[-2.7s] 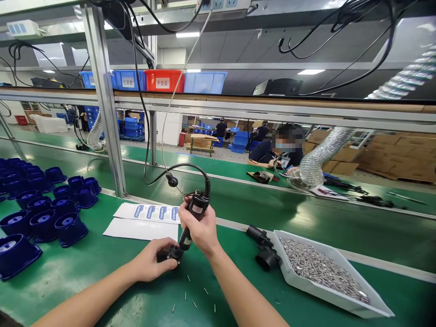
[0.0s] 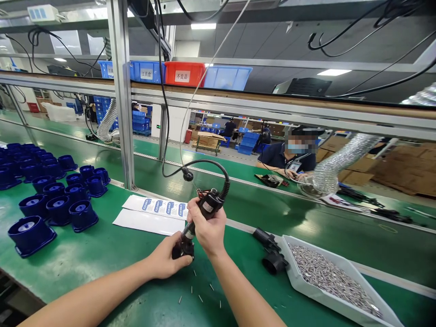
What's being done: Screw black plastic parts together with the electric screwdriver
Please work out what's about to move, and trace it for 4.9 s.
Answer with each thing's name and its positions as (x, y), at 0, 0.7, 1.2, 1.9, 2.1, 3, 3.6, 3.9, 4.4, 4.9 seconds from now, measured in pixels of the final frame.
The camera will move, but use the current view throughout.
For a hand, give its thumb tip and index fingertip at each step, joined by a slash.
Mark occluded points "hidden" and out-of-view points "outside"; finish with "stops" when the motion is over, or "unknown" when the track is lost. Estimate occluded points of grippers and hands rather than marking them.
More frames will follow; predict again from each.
black electric screwdriver: (202, 214) (193, 212) (217, 214) (204, 215) (207, 216) (207, 201) (200, 205) stops
small black plastic cover: (186, 245) (183, 242) (182, 240) (183, 241) (184, 241) (182, 240) (184, 230) (193, 226) (200, 217) (203, 216)
left hand: (193, 260)/(190, 245) (193, 259)/(193, 246) (188, 251)/(184, 242) (188, 250)/(185, 243) (189, 251)/(185, 244) (185, 256)/(183, 240) (186, 256)/(181, 241) (189, 265)/(183, 235) (183, 259)/(184, 233) (182, 259)/(185, 234)
right hand: (189, 200)/(194, 203) (179, 198)/(187, 199) (201, 199)/(205, 202) (187, 206)/(192, 202) (189, 204)/(196, 202) (201, 201)/(212, 184) (185, 231)/(191, 240) (196, 227)/(199, 235) (199, 213)/(198, 221) (206, 209)/(200, 215)

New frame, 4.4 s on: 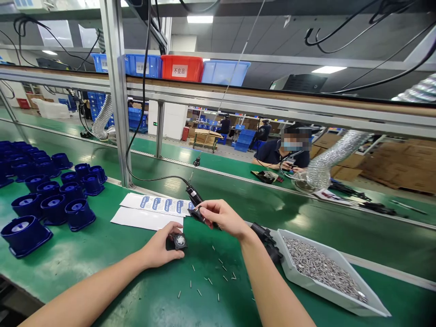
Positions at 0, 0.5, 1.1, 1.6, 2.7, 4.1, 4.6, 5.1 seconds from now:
small black plastic cover: (198, 213) (202, 212) (201, 211) (199, 212) (197, 213) (175, 235) stops
left hand: (182, 255)/(182, 229) (181, 255)/(183, 230) (178, 255)/(184, 232) (179, 258)/(185, 230) (181, 264)/(180, 223) (181, 255)/(177, 236) stops
right hand: (197, 209)/(196, 217) (204, 206)/(199, 212) (204, 205)/(200, 212) (202, 206)/(202, 215) (201, 208)/(201, 216) (181, 238)/(183, 242) stops

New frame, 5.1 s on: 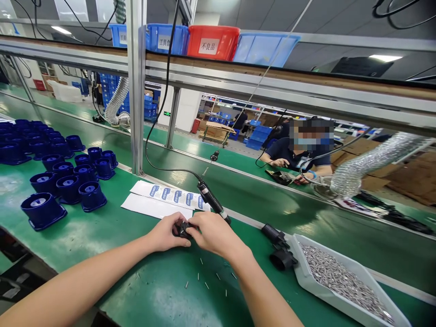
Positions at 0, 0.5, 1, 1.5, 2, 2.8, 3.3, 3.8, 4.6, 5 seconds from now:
black electric screwdriver: (212, 201) (212, 201) (212, 201) (213, 199) (243, 206) (241, 207) (297, 202) (327, 206) (320, 204) (283, 203)
black plastic cylindrical housing: (181, 231) (181, 229) (180, 229) (182, 228) (187, 232) (189, 237) (177, 214) (129, 172) (150, 185) (195, 240)
small black plastic cover: (185, 226) (184, 226) (184, 226) (187, 227) (191, 231) (194, 233) (175, 205) (125, 163) (146, 176) (197, 236)
left hand: (189, 246)/(185, 227) (190, 244)/(186, 226) (190, 240)/(187, 226) (191, 239)/(187, 227) (196, 243)/(192, 232) (198, 248)/(195, 234) (179, 212)/(177, 205) (121, 163)/(132, 162) (146, 179)/(149, 174) (202, 249)/(198, 237)
right hand: (189, 229)/(192, 232) (189, 228)/(191, 231) (189, 230)/(190, 234) (205, 206)/(212, 202) (254, 176)/(228, 175) (239, 192)/(223, 185) (307, 186)/(272, 179) (318, 185)/(291, 182) (315, 186)/(288, 185) (280, 189)/(247, 180)

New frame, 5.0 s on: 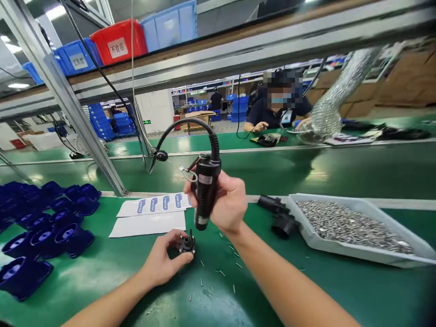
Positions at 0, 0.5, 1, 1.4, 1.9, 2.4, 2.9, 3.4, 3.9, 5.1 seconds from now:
black electric screwdriver: (206, 191) (189, 200) (186, 202) (188, 203) (183, 208) (192, 208) (190, 213) (190, 214) (186, 200) (177, 204)
right hand: (219, 170)/(193, 172) (183, 189)/(179, 186) (166, 202)/(175, 196) (167, 202)/(177, 197) (162, 204)/(173, 203) (170, 208)/(182, 203) (170, 215)/(182, 213) (164, 221)/(176, 214) (168, 196)/(176, 198) (155, 203)/(167, 202)

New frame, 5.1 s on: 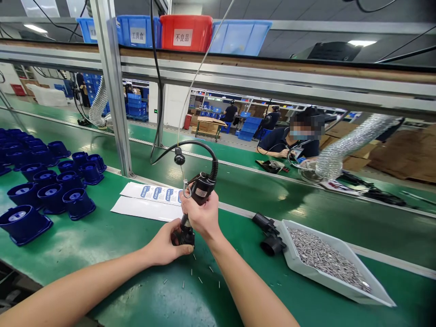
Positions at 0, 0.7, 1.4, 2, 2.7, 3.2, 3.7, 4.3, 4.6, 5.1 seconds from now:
black electric screwdriver: (198, 198) (242, 194) (249, 196) (250, 197) (218, 205) (210, 207) (198, 209) (229, 194) (209, 184) (201, 194)
black plastic cylindrical housing: (183, 238) (189, 241) (189, 241) (189, 241) (183, 243) (184, 243) (182, 241) (187, 241) (187, 230) (176, 233)
small black plastic cover: (186, 233) (190, 234) (190, 234) (190, 234) (188, 238) (188, 239) (189, 238) (191, 237) (185, 221) (174, 224)
left hand: (193, 249)/(189, 235) (161, 279)/(163, 272) (178, 237)/(185, 243) (180, 244)/(184, 253) (194, 249)/(193, 230) (192, 249)/(190, 237) (192, 249)/(191, 238) (193, 255)/(189, 232) (185, 231)/(184, 218) (174, 250)/(181, 220)
right hand: (179, 191)/(187, 193) (224, 181)/(230, 185) (227, 182)/(235, 192) (226, 186)/(233, 189) (199, 202)/(207, 202) (190, 202)/(198, 203) (178, 204)/(187, 203) (215, 180)/(219, 183) (200, 187)/(205, 182) (201, 186)/(200, 185)

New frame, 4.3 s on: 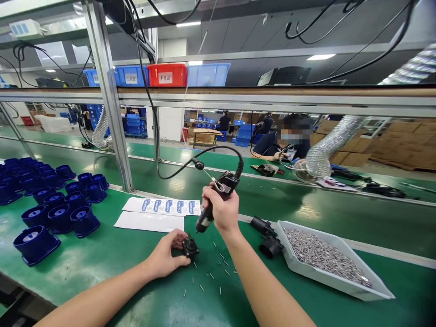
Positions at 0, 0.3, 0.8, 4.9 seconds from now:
black electric screwdriver: (216, 200) (203, 193) (193, 202) hidden
black plastic cylindrical housing: (187, 250) (185, 238) (174, 240) hidden
small black plastic cover: (190, 245) (183, 229) (171, 231) hidden
left hand: (193, 263)/(188, 241) (183, 238)/(182, 227) (171, 254)/(178, 228) unknown
right hand: (202, 188)/(208, 191) (194, 196)/(199, 192) (192, 195)/(192, 194) unknown

